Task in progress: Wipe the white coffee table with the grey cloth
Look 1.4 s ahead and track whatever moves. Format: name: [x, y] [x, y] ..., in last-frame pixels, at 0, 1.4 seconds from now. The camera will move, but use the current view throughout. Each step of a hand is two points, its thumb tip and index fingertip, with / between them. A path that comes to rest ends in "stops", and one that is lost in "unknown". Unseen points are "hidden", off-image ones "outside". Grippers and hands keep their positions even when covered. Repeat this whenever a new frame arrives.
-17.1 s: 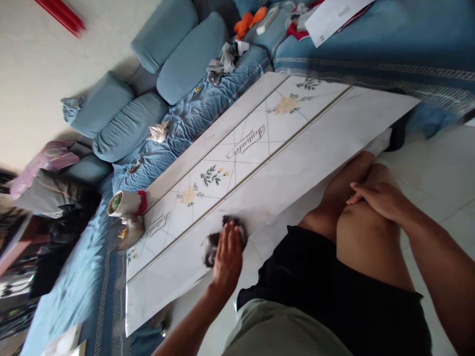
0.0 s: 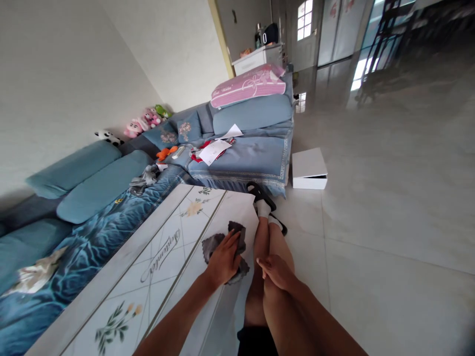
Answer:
grey cloth: [226, 253] [233, 219]
left hand: [236, 254]/[243, 237] [243, 217]/[245, 204]

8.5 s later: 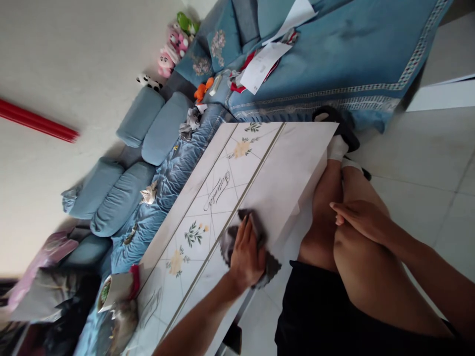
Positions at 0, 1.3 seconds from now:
grey cloth: [249, 249] [261, 180]
left hand: [259, 246]/[256, 219] [271, 174]/[269, 161]

